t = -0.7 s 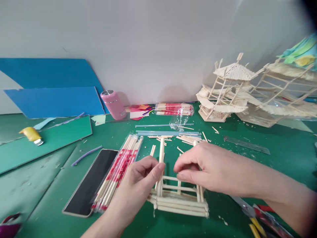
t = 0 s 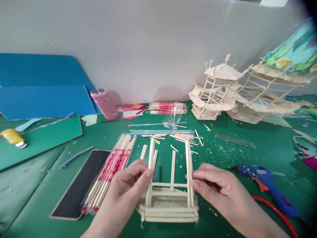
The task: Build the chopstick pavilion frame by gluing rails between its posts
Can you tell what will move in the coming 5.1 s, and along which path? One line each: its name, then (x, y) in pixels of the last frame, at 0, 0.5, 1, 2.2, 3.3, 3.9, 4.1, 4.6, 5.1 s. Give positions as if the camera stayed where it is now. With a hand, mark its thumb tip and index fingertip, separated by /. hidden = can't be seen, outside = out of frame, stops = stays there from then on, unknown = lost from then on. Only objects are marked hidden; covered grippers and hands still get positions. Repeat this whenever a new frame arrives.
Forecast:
hexagonal chopstick pavilion frame: (167, 193) (170, 216) (171, 225) (169, 214) (163, 198) (150, 204) (147, 204) (148, 206) (167, 214)
left hand: (154, 170)/(147, 191) (152, 191)/(151, 210) (151, 205)/(151, 226) (150, 192)/(146, 212) (144, 176)/(140, 168) (128, 171)/(130, 172) (127, 172)/(127, 173) (128, 172)/(128, 176) (148, 184)/(140, 206)
right hand: (190, 181)/(192, 195) (194, 201)/(194, 215) (195, 209)/(198, 227) (193, 200)/(194, 215) (189, 185)/(206, 201) (171, 190)/(199, 207) (166, 192)/(192, 207) (165, 191)/(191, 206) (191, 189)/(213, 206)

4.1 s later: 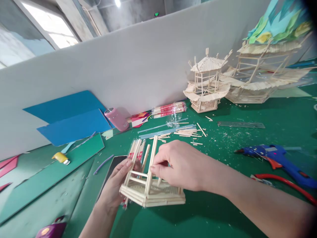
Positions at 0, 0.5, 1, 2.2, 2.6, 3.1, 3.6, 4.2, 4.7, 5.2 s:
hexagonal chopstick pavilion frame: (151, 182) (152, 183) (167, 188) (172, 190) (172, 188) (177, 186) (178, 186) (178, 186) (178, 187) (171, 190)
left hand: (136, 164)/(138, 165) (137, 164)/(138, 167) (151, 168)/(148, 185) (154, 176)/(150, 193) (146, 173)/(148, 180) (176, 184)/(175, 198) (178, 181)/(176, 199) (178, 181)/(176, 198) (178, 186)/(179, 189) (150, 190)/(155, 185)
right hand: (161, 170)/(177, 174) (161, 169)/(176, 174) (184, 167)/(204, 178) (188, 174)/(198, 190) (188, 172)/(199, 188) (187, 172)/(201, 190) (187, 173)/(198, 190) (188, 174)/(198, 190) (189, 174)/(200, 191) (190, 175)/(201, 192)

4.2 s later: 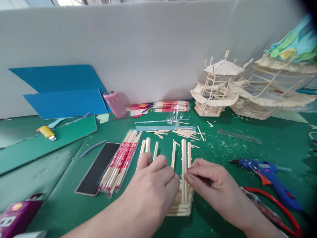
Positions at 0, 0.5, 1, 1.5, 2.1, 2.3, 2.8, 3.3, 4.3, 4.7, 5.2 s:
hexagonal chopstick pavilion frame: (173, 187) (173, 188) (165, 190) (166, 193) (166, 193) (166, 193) (166, 194) (167, 195) (166, 191) (168, 181) (169, 175)
left hand: (174, 182)/(170, 199) (174, 187)/(174, 191) (142, 186)/(148, 181) (149, 184)/(148, 189) (150, 182)/(145, 189) (151, 182)/(145, 190) (149, 184)/(145, 192) (149, 187)/(147, 194) (151, 185)/(146, 196) (153, 171)/(149, 181) (155, 163)/(151, 172)
right hand: (186, 176)/(192, 194) (186, 177)/(194, 196) (187, 177)/(195, 196) (187, 180)/(191, 196) (187, 181)/(191, 197) (187, 180)/(191, 197) (187, 180)/(190, 196) (188, 182)/(191, 197) (187, 179)/(198, 201) (188, 169)/(193, 184) (185, 160)/(189, 174)

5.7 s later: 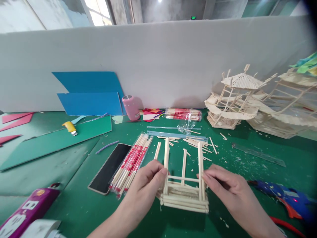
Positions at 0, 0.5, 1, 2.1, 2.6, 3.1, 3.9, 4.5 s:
hexagonal chopstick pavilion frame: (183, 187) (183, 188) (183, 189) (183, 189) (183, 200) (184, 207) (183, 191) (182, 187)
left hand: (169, 168)/(165, 186) (170, 170)/(165, 189) (172, 171)/(165, 190) (171, 173)/(165, 192) (169, 190)/(166, 210) (170, 202)/(170, 219) (169, 180)/(169, 195) (169, 172)/(166, 188)
right hand: (202, 177)/(202, 189) (203, 178)/(202, 189) (203, 179)/(205, 193) (204, 178)/(206, 192) (207, 191)/(211, 209) (210, 203)/(214, 221) (205, 187)/(206, 198) (203, 182)/(204, 193)

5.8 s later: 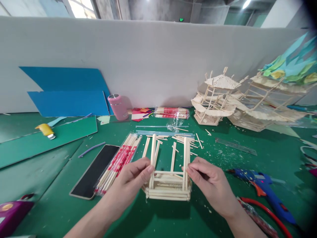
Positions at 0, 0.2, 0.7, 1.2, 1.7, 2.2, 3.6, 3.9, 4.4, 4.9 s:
hexagonal chopstick pavilion frame: (168, 178) (170, 173) (171, 174) (169, 172) (168, 174) (168, 172) stops
left hand: (156, 166)/(151, 182) (158, 172)/(158, 184) (160, 192)/(166, 197) (159, 198)/(166, 202) (164, 213)/(163, 214) (184, 207)/(185, 188) (182, 201)/(186, 187) (182, 200)/(187, 188) (182, 199)/(188, 191) (182, 200)/(188, 191)
right hand: (189, 170)/(189, 181) (191, 172)/(190, 181) (194, 190)/(188, 191) (192, 193)/(184, 191) (194, 196)/(185, 187) stops

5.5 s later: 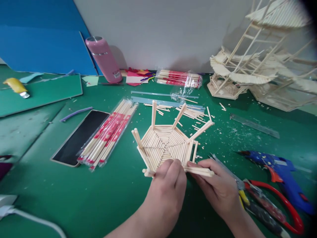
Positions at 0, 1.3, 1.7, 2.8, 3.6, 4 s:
hexagonal chopstick pavilion frame: (165, 146) (165, 150) (170, 157) (172, 151) (172, 141) (172, 142)
left hand: (179, 180)/(190, 172) (155, 179)/(163, 181) (153, 161)/(156, 171) (160, 143)/(153, 159) (162, 121)/(155, 143) (164, 124)/(157, 146)
right hand: (196, 176)/(186, 165) (193, 174)/(187, 172) (199, 166)/(192, 160) (202, 147)/(192, 144) (199, 133)/(192, 140) (198, 133)/(190, 137)

